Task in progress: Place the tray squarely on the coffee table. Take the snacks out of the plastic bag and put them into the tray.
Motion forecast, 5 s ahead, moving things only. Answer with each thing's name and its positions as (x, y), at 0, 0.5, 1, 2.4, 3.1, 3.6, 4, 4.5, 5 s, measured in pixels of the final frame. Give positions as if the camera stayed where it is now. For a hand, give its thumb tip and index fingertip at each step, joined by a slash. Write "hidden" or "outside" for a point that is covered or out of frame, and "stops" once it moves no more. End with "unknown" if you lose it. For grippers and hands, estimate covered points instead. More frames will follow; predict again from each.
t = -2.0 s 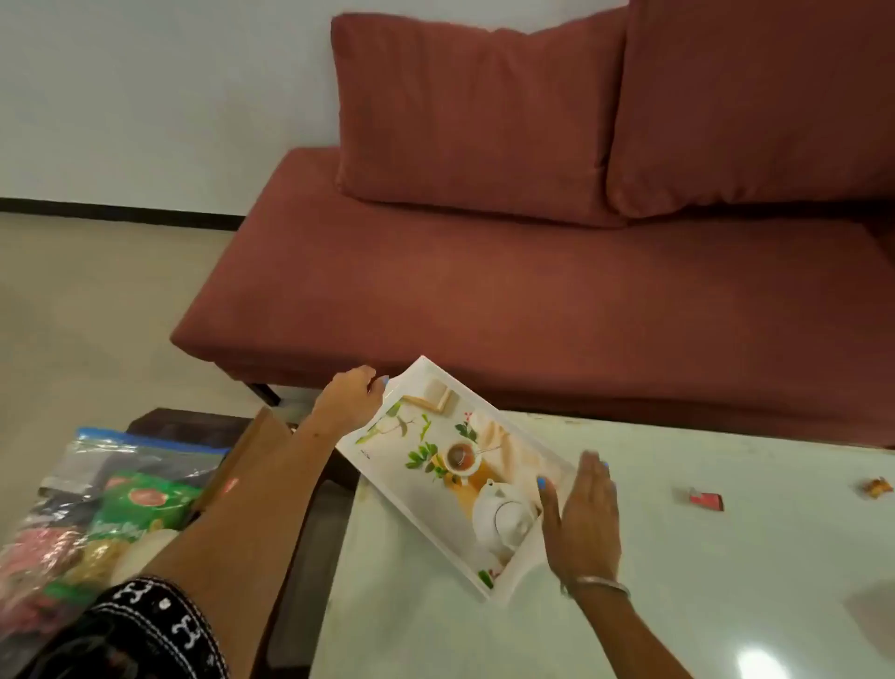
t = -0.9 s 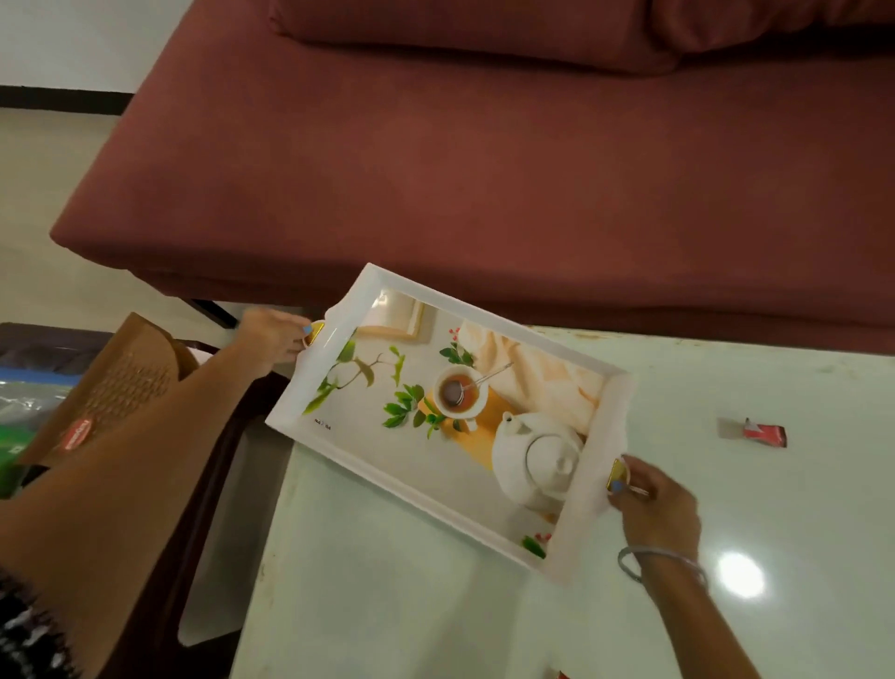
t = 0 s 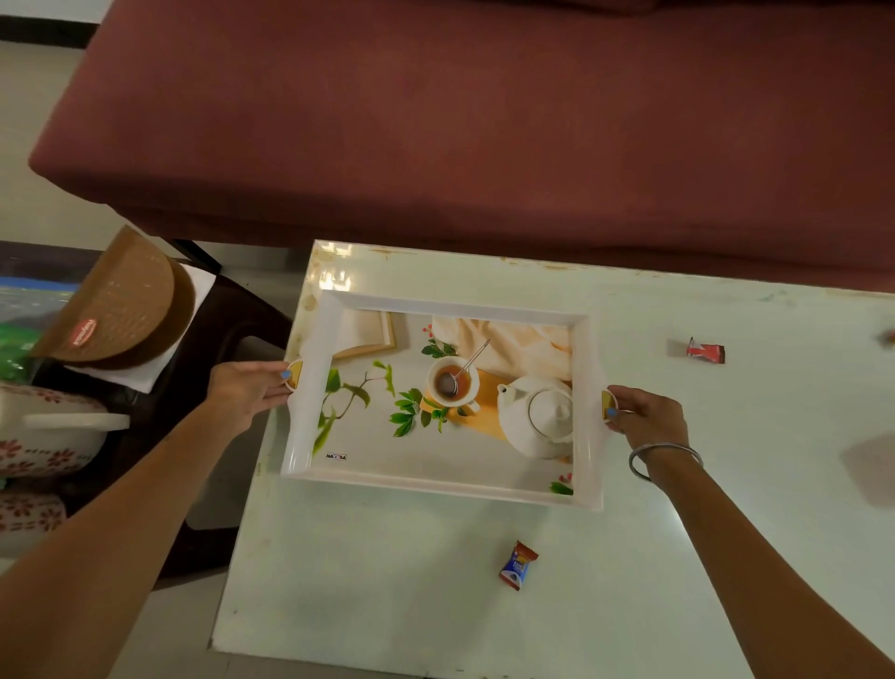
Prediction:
white tray with teapot print: (447, 399) (448, 400) (421, 396) stops
clear zip bag with blue seal: (25, 325) (25, 325) (25, 325) outside (131, 156) (693, 243) (708, 305) (621, 384) (628, 395)
green snack packet: (14, 353) (14, 353) (14, 353) (18, 395) (152, 182) (755, 435) (695, 417) (586, 506) (566, 540)
left hand: (295, 370)/(290, 368) (299, 371)/(293, 370) (207, 318)/(192, 296) outside (2, 296)/(8, 294) outside/(830, 121) (822, 234)/(809, 268) (723, 394)/(735, 412) (732, 357)/(723, 416)
right hand: (605, 420)/(602, 393) (605, 419)/(606, 394) (576, 314)/(602, 284) outside outside (864, 128)/(849, 140) outside (727, 344)/(713, 392) (747, 371)/(707, 415)

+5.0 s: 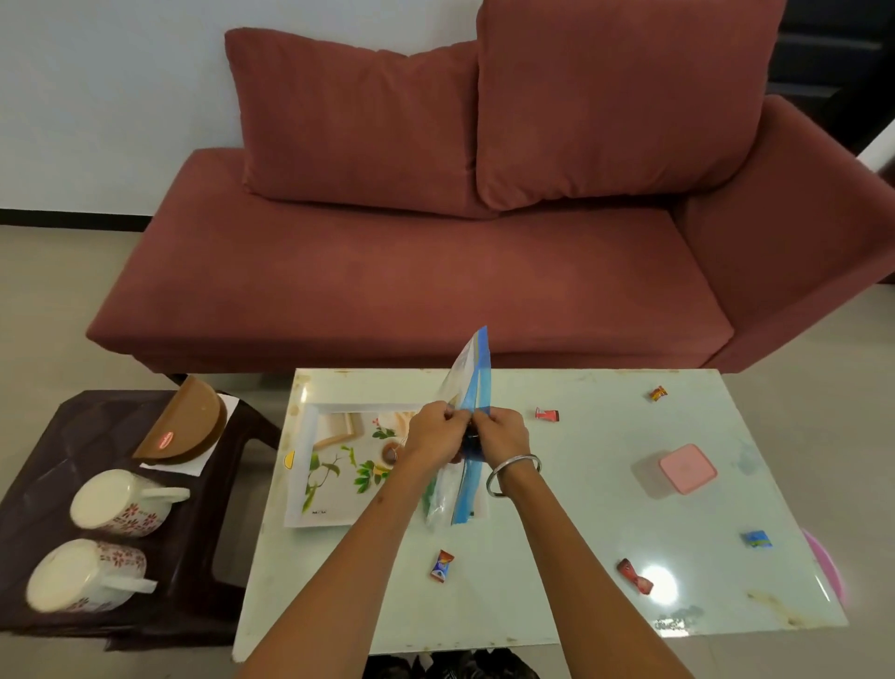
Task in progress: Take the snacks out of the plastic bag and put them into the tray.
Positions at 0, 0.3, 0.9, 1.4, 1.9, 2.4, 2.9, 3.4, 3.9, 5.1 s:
clear zip bag with blue seal: (464, 434) (463, 429) (461, 438) (475, 447) (492, 436) (480, 474) (469, 484) (459, 465) (410, 434) (432, 458)
red and black snack packet: hidden hidden hidden (466, 433) (469, 429) (455, 453) (454, 459) (453, 430) (504, 369) (476, 474)
green snack packet: (436, 501) (449, 497) (458, 509) (464, 489) (460, 477) (435, 511) (433, 512) (436, 497) (398, 448) (408, 468)
left hand: (467, 408)/(466, 428) (469, 395)/(464, 423) (447, 413)/(447, 431) (411, 438)/(425, 432) (438, 422)/(446, 393) (425, 438)/(433, 408) (420, 441)/(430, 412) (418, 438)/(426, 418) (358, 416)/(354, 390) (382, 450)/(378, 422)
right hand: (474, 412)/(464, 429) (475, 406)/(465, 427) (474, 418)/(475, 433) (535, 422)/(538, 429) (550, 425)/(556, 413) (456, 482)/(471, 480) (469, 470)/(482, 475) (476, 409)/(482, 411) (543, 344)/(550, 338) (467, 403)/(458, 404)

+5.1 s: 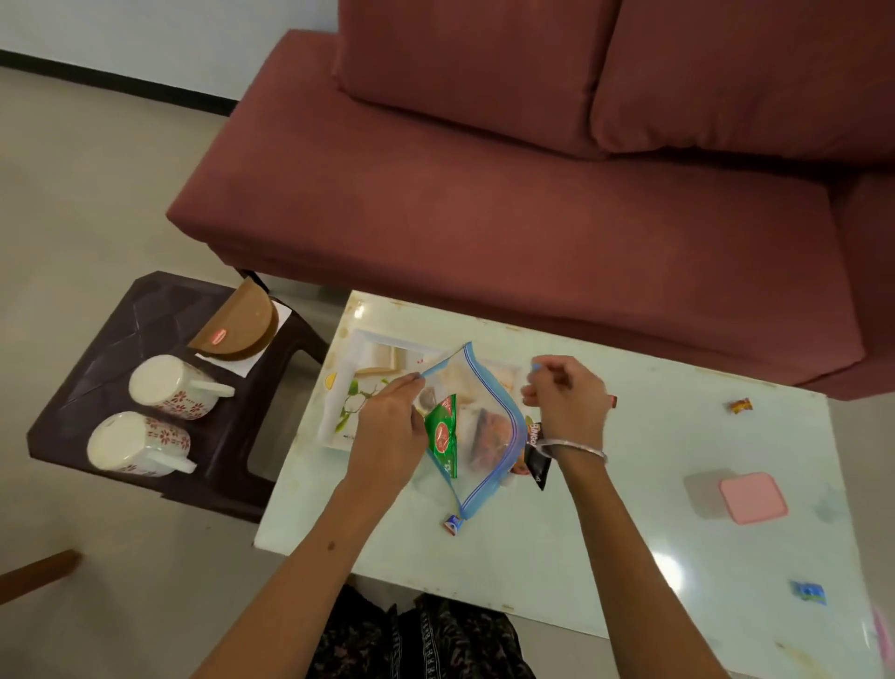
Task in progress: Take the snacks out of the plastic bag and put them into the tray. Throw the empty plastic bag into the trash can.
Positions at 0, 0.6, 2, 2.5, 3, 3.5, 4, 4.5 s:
clear zip bag with blue seal: (471, 427) (470, 464) (404, 408) (423, 397) (458, 465) (422, 505) (407, 438) (424, 439)
green snack packet: (443, 434) (454, 455) (507, 388) (524, 402) (518, 396) stops
left hand: (419, 408)/(421, 376) (423, 437)/(424, 398) (346, 398)/(349, 368) (363, 383)/(372, 352) (367, 416)/(400, 414) (417, 431)/(430, 440) (409, 403)/(402, 384) (422, 438)/(419, 390)
right hand: (524, 378)/(513, 377) (453, 458)/(467, 450) (527, 391)/(521, 383) (534, 401)/(550, 393) (510, 394)/(467, 403) (421, 419)/(395, 428) (417, 415)/(411, 420) (436, 459)/(435, 439)

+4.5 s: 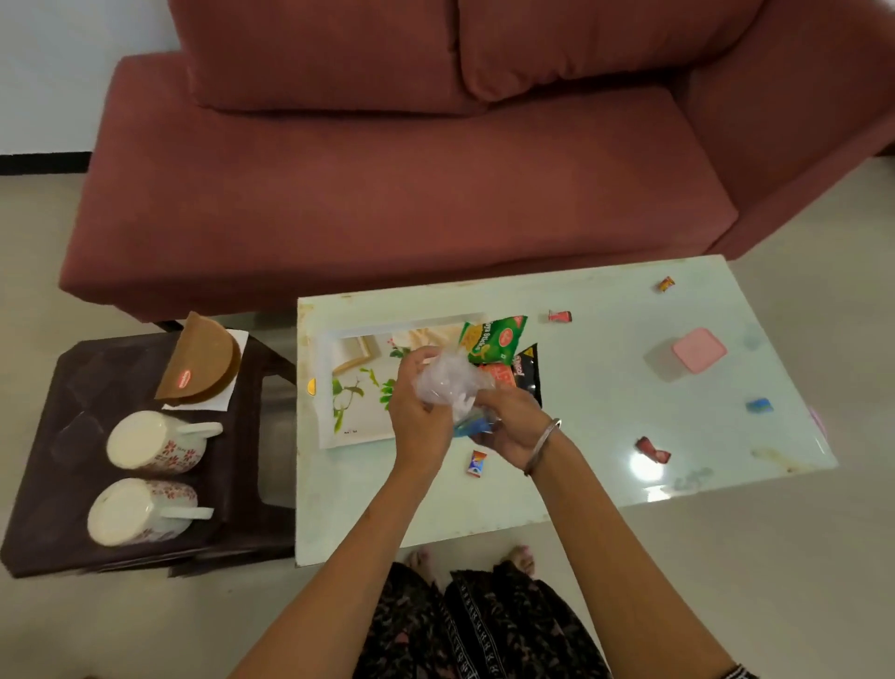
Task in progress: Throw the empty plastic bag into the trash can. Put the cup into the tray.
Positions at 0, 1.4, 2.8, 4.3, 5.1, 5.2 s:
clear zip bag with blue seal: (454, 389) (832, 409) (837, 431) (834, 443) (834, 443) hidden
left hand: (453, 388)/(439, 344) (880, 426)/(874, 392) (873, 405)/(878, 400) (821, 343)/(801, 327) (604, 523)/(561, 494) (558, 519)/(517, 496)
right hand: (469, 405)/(462, 388) (873, 416)/(848, 400) (856, 455)/(845, 439) (893, 325)/(871, 318) (691, 419)/(664, 404) (636, 413)/(613, 400)

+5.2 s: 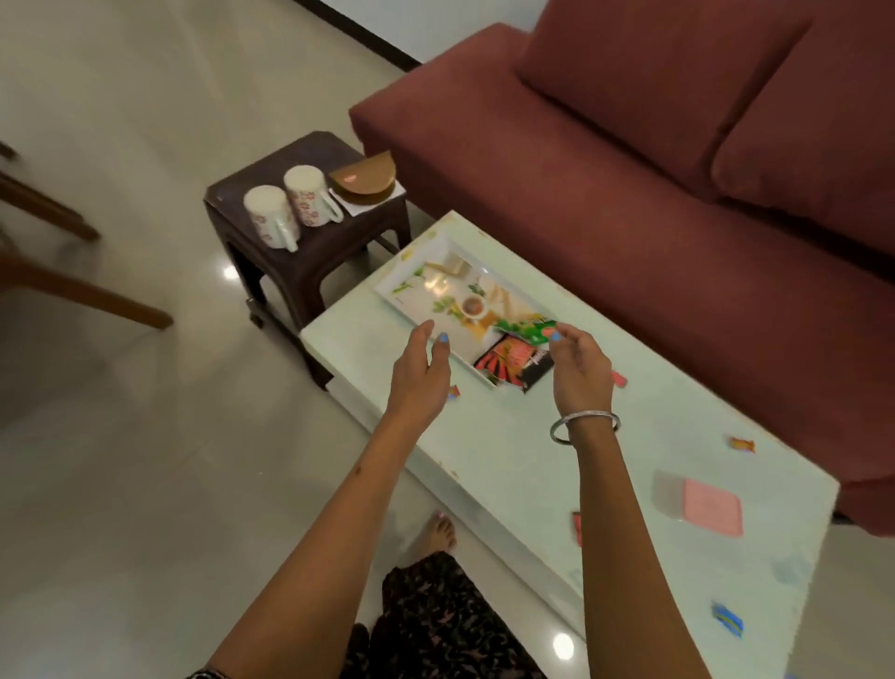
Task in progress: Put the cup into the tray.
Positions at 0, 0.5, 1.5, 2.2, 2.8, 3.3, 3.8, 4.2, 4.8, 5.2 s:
white mug with red flowers: (309, 195) (309, 195) (296, 168) (300, 188) (384, 208) (472, 273) (480, 287) (480, 286) (479, 277) (479, 277)
white mug with red flowers: (270, 216) (270, 216) (268, 195) (279, 209) (360, 246) (450, 294) (468, 313) (468, 314) (460, 313) (460, 313)
left hand: (440, 334)/(434, 318) (384, 258)/(372, 252) (275, 213)/(262, 168) (280, 219)/(276, 191) (363, 257)/(357, 228) (454, 308)/(447, 278) (470, 327)/(462, 297) (475, 328)/(463, 294) (382, 241)/(367, 231) (341, 176)/(331, 160)
right hand: (556, 335)/(553, 325) (459, 241)/(458, 235) (297, 186)/(303, 154) (298, 199)/(292, 171) (383, 222)/(384, 188) (471, 288)/(470, 255) (480, 306)/(476, 273) (480, 303)/(476, 270) (445, 236)/(459, 217) (374, 180)/(388, 178)

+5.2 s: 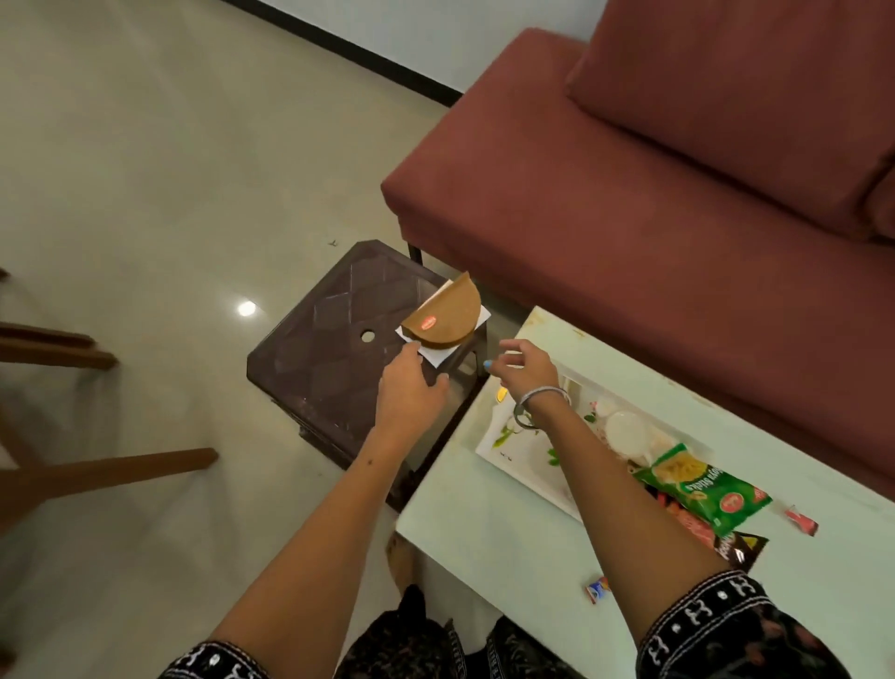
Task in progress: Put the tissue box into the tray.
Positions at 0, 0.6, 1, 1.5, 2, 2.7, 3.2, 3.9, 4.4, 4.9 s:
brown semicircular tissue holder: (445, 314) (446, 310) (449, 301) (482, 328) (539, 405) (542, 415) (540, 404) stops
white paper tissue: (441, 351) (441, 351) (441, 351) (441, 351) (441, 351) (441, 351) (441, 351) (448, 327) (481, 352) (555, 404)
left hand: (444, 375)/(421, 345) (425, 344)/(420, 316) (430, 325)/(427, 292) (464, 336)/(467, 333) (529, 409)/(534, 404) (529, 429)/(534, 417) (460, 340)/(461, 335) (434, 327)/(416, 325) (470, 354)/(465, 345) (536, 421)/(546, 409)
right hand: (485, 364)/(496, 348) (448, 322)/(455, 335) (441, 305)/(445, 309) (487, 329)/(498, 333) (545, 413)/(550, 404) (547, 435)/(551, 417) (505, 370)/(513, 367) (447, 335)/(456, 346) (485, 352)/(497, 358) (551, 435)/(559, 415)

